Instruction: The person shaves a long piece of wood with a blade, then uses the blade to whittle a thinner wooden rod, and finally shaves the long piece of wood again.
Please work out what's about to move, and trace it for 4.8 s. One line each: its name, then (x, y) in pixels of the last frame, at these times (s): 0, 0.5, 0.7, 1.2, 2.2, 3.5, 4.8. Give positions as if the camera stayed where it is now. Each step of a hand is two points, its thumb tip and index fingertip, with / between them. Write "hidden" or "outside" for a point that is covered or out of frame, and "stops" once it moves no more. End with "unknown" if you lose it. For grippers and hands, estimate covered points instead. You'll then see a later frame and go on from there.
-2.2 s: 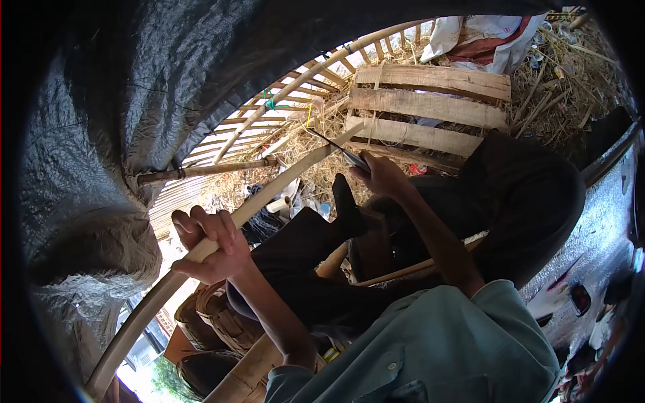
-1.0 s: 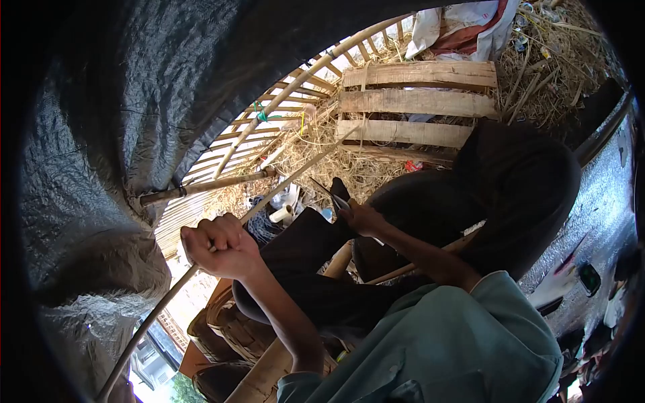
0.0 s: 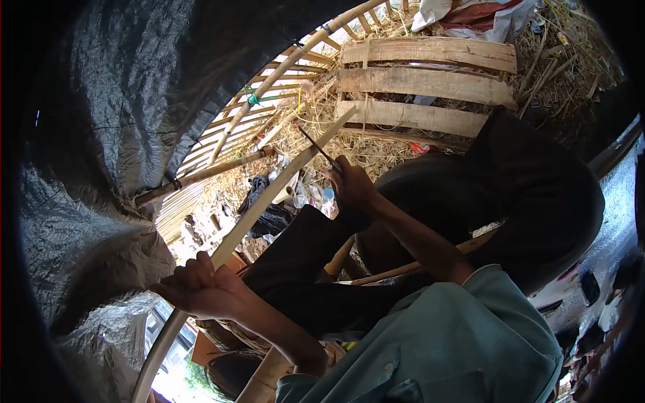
long flat bamboo strip: (237, 234) (224, 245) (224, 245) (222, 247) (228, 237) (227, 233) (151, 311)
metal-handled knife: (326, 157) (302, 157) (320, 151) (323, 143) (317, 133) (361, 116) (401, 138)
left hand: (149, 286)/(185, 292) (152, 286)/(184, 292) (152, 284)/(183, 289) (157, 289)/(188, 294) (154, 285)/(186, 290) (155, 284)/(182, 288) (168, 267)/(190, 276)
right hand: (330, 174)/(337, 167) (318, 173)/(326, 170) (329, 165)/(336, 162) (334, 161)/(341, 160) (324, 147)/(332, 146) (361, 122)/(373, 126) (394, 141)/(407, 141)

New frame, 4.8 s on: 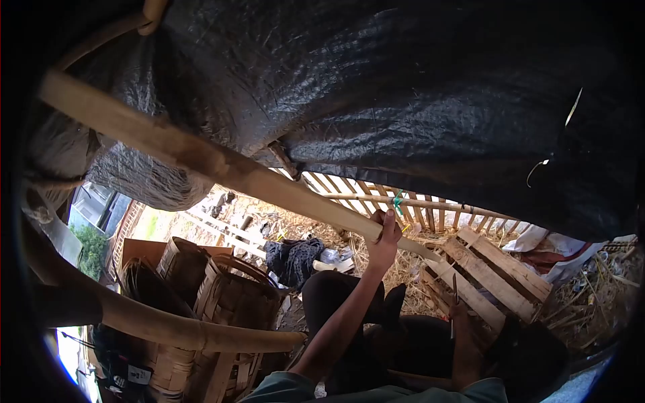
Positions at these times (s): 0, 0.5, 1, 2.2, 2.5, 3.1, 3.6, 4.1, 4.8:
long flat bamboo strip: (302, 199) (458, 183) (349, 212) (363, 220) (441, 239) (473, 252) (455, 235) (436, 199) (470, 247)
metal-handled knife: (455, 299) (473, 278) (514, 281) (492, 267) (531, 274) (597, 304) (601, 305) (605, 290) (584, 284)
left hand: (390, 211)/(388, 228) (465, 219)/(463, 237) (383, 217)/(387, 237) (331, 207)/(337, 209) (346, 228)/(361, 237) (364, 231)/(381, 237) (342, 217)/(345, 226) (331, 207)/(344, 215) (348, 222)/(364, 225)
right hand: (452, 297)/(454, 304) (473, 273)/(471, 283) (512, 286)/(506, 292) (485, 276)/(485, 282) (523, 272)/(522, 264) (610, 305)/(607, 273) (603, 290)/(600, 286) (593, 291)/(611, 288) (589, 266)/(587, 260)

